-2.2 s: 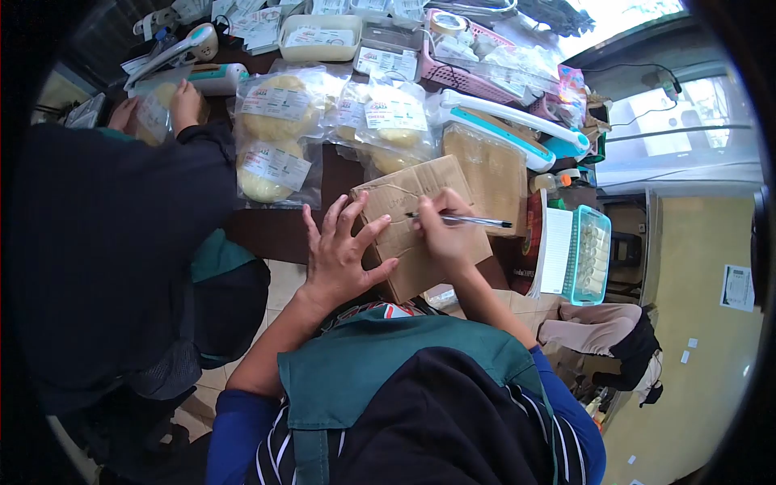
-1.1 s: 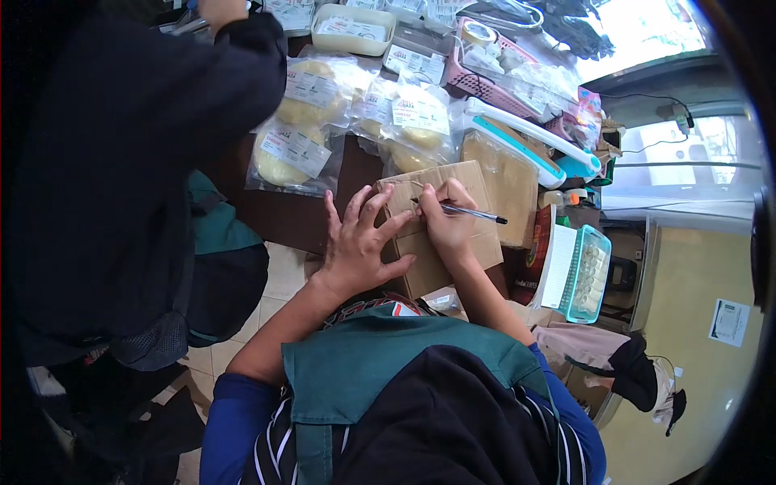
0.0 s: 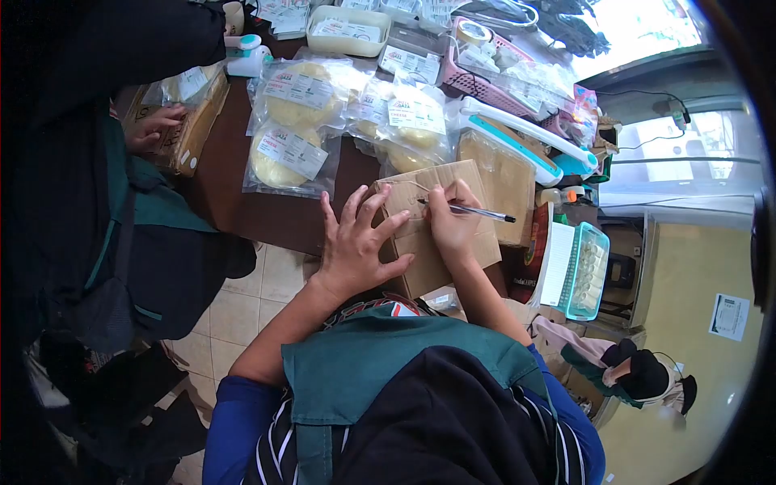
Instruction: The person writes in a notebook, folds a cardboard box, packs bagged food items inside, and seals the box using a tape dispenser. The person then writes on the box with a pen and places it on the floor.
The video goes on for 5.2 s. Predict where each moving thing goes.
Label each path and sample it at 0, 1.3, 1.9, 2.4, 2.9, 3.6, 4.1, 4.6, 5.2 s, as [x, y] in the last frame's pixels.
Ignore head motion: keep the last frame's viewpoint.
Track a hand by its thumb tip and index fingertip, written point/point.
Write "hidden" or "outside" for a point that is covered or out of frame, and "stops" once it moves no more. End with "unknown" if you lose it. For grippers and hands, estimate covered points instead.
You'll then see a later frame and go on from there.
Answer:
ballpoint pen: [468, 210] [468, 207] [471, 209] [476, 209] [480, 207] [486, 208] stops
right hand: [435, 185]/[442, 205] [435, 185]/[443, 205] [438, 185]/[446, 204] [442, 187]/[454, 207] [447, 185]/[458, 207] [453, 185]/[464, 207] stops

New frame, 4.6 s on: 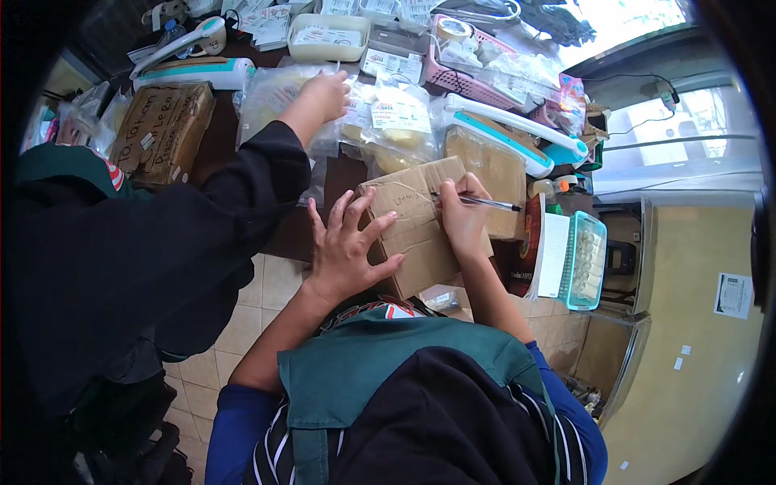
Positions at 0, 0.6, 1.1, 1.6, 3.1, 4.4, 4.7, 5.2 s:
ballpoint pen: [477, 200] [475, 199] [484, 198] [482, 199] [488, 197] stops
right hand: [445, 181]/[456, 200] [441, 182]/[454, 200] [449, 179]/[461, 198] [451, 177]/[463, 197] [456, 177]/[467, 196] [465, 178]/[474, 198] stops

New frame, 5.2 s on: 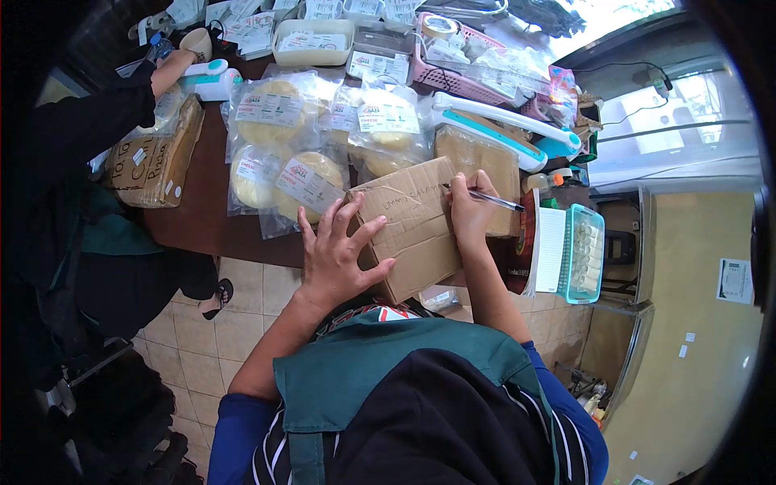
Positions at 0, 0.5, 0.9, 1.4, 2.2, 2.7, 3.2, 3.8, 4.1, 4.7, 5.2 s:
ballpoint pen: [484, 196] [487, 199] [503, 196] [526, 218] hidden hidden hidden hidden hidden hidden hidden
plain cardboard box: hidden hidden hidden [407, 224] [368, 209] [387, 211] [395, 212] [391, 213] [402, 223] [425, 256] [422, 247]
bagged pizza with label: [388, 119] [388, 119] [388, 119] [388, 119] [388, 119] [388, 119] [388, 119] [388, 119] [388, 119] [388, 119] [382, 104]
right hand: [457, 175]/[467, 195] [462, 176]/[470, 196] [483, 170]/[487, 190] [506, 209]/[489, 214] [552, 230]/[550, 228] [480, 265]/[471, 243] [432, 242]/[430, 235] [487, 230]/[471, 192] [447, 193]/[423, 152] [370, 175]/[364, 168] [363, 125]/[359, 121]

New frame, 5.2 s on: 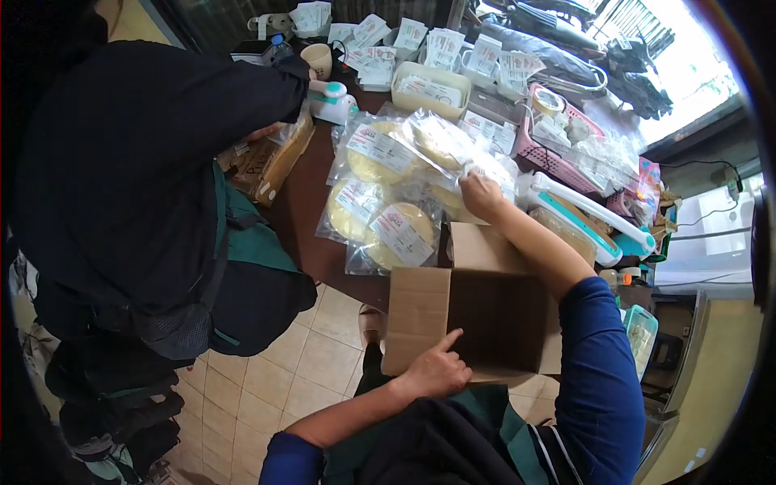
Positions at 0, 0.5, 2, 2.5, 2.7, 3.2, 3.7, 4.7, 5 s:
bagged pizza with label: [487, 173] [442, 136] [474, 311] hidden hidden hidden hidden hidden hidden
bagged pizza with label: [381, 150] [381, 150] [381, 150] [380, 151] [377, 141] [388, 227] [503, 320] [473, 316] hidden
bagged pizza with label: [400, 235] [400, 235] [400, 235] [398, 235] [396, 239] [385, 295] hidden hidden hidden
bagged pizza with label: hidden hidden hidden hidden hidden hidden [437, 180] [399, 148] [387, 145]
left hand: [461, 376]/[453, 375] [470, 373]/[483, 372] [500, 286]/[481, 271] [354, 235]/[343, 237] [359, 231]/[364, 233] [287, 257]/[332, 224] [498, 297]/[469, 258] [352, 326]/[357, 316] [330, 311]/[335, 305]
right hand: [465, 189]/[462, 184] [407, 144]/[406, 137] [501, 329]/[500, 328] [409, 181]/[422, 190] [399, 156]/[403, 156] [515, 251]/[508, 255] [550, 323]/[553, 322] [436, 192]/[445, 197] [405, 172]/[405, 175]

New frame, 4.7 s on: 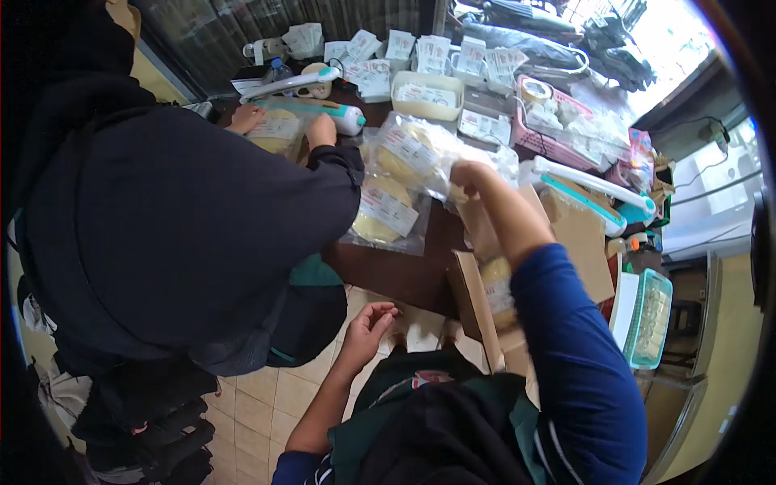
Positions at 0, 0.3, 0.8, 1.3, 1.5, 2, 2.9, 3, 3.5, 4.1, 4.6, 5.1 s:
bagged pizza with label: [384, 210] [384, 210] [379, 234] [443, 289] [516, 331] hidden hidden hidden hidden hidden hidden hidden
bagged pizza with label: [409, 150] [396, 150] [387, 196] [477, 239] [537, 303] [511, 283] [516, 291] [517, 291] [519, 295] [519, 295] hidden hidden
bagged pizza with label: hidden hidden [421, 141] [421, 141] [421, 141] [421, 141] [409, 145] [406, 151] [416, 162] [596, 221] [536, 290] [520, 275]
left hand: [389, 315]/[392, 307] [365, 307]/[368, 300] [365, 224]/[343, 200] [302, 237]/[382, 193] [505, 290]/[482, 245] [411, 289]/[394, 250] [366, 185]/[360, 190] [363, 167]/[360, 186] [376, 160]/[375, 167] [610, 255]/[624, 212] [479, 320]/[474, 322] [380, 206]/[370, 213]
right hand: [447, 187]/[455, 190] [415, 174]/[415, 176] [415, 210]/[415, 205] [581, 188]/[569, 202] [584, 260]/[580, 270] [505, 313]/[511, 270] [427, 167]/[431, 173] [431, 173]/[436, 178] [456, 148]/[455, 146] [617, 240]/[572, 238] [544, 280]/[556, 253] [497, 314]/[483, 281]

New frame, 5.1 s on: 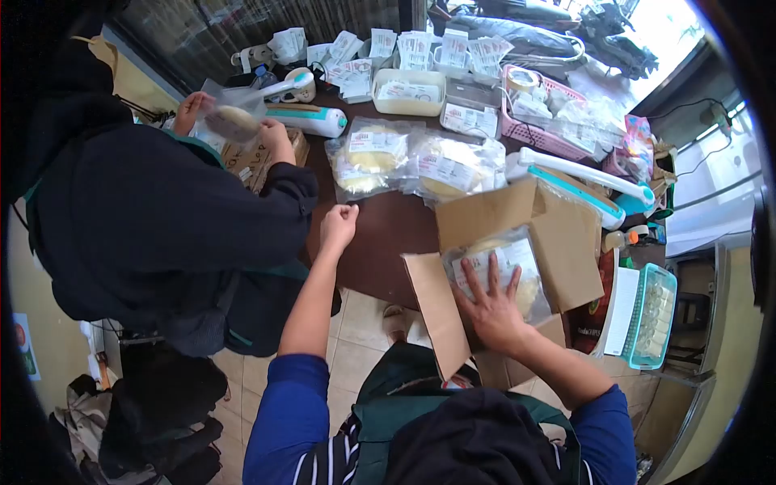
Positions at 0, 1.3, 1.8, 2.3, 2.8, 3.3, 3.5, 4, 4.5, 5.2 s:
plain cardboard box: [500, 276] [500, 276] [500, 276] [500, 276] [500, 276] [499, 284] [500, 281] [495, 288] [496, 282] [491, 295]
bagged pizza with label: [497, 274] [515, 308] hidden hidden hidden hidden hidden hidden hidden hidden
bagged pizza with label: [373, 150] [418, 160] [505, 275] [497, 276] [508, 285] [514, 267] hidden hidden hidden hidden
left hand: [358, 206]/[350, 213] [364, 179]/[377, 211] [482, 358]/[465, 352] [508, 333]/[471, 279] [452, 329]/[426, 285] [511, 313]/[505, 265] [513, 309]/[508, 264] [519, 297]/[523, 257] [514, 310]/[530, 289] [503, 327]/[525, 314]
right hand: [474, 315]/[456, 281] [555, 247]/[519, 260] [552, 256]/[554, 219] [494, 299]/[490, 257] [524, 278]/[521, 244] [547, 300]/[536, 284] [545, 311]/[537, 289] [538, 328]/[534, 293] [552, 332]/[546, 323] [540, 278]/[537, 242]

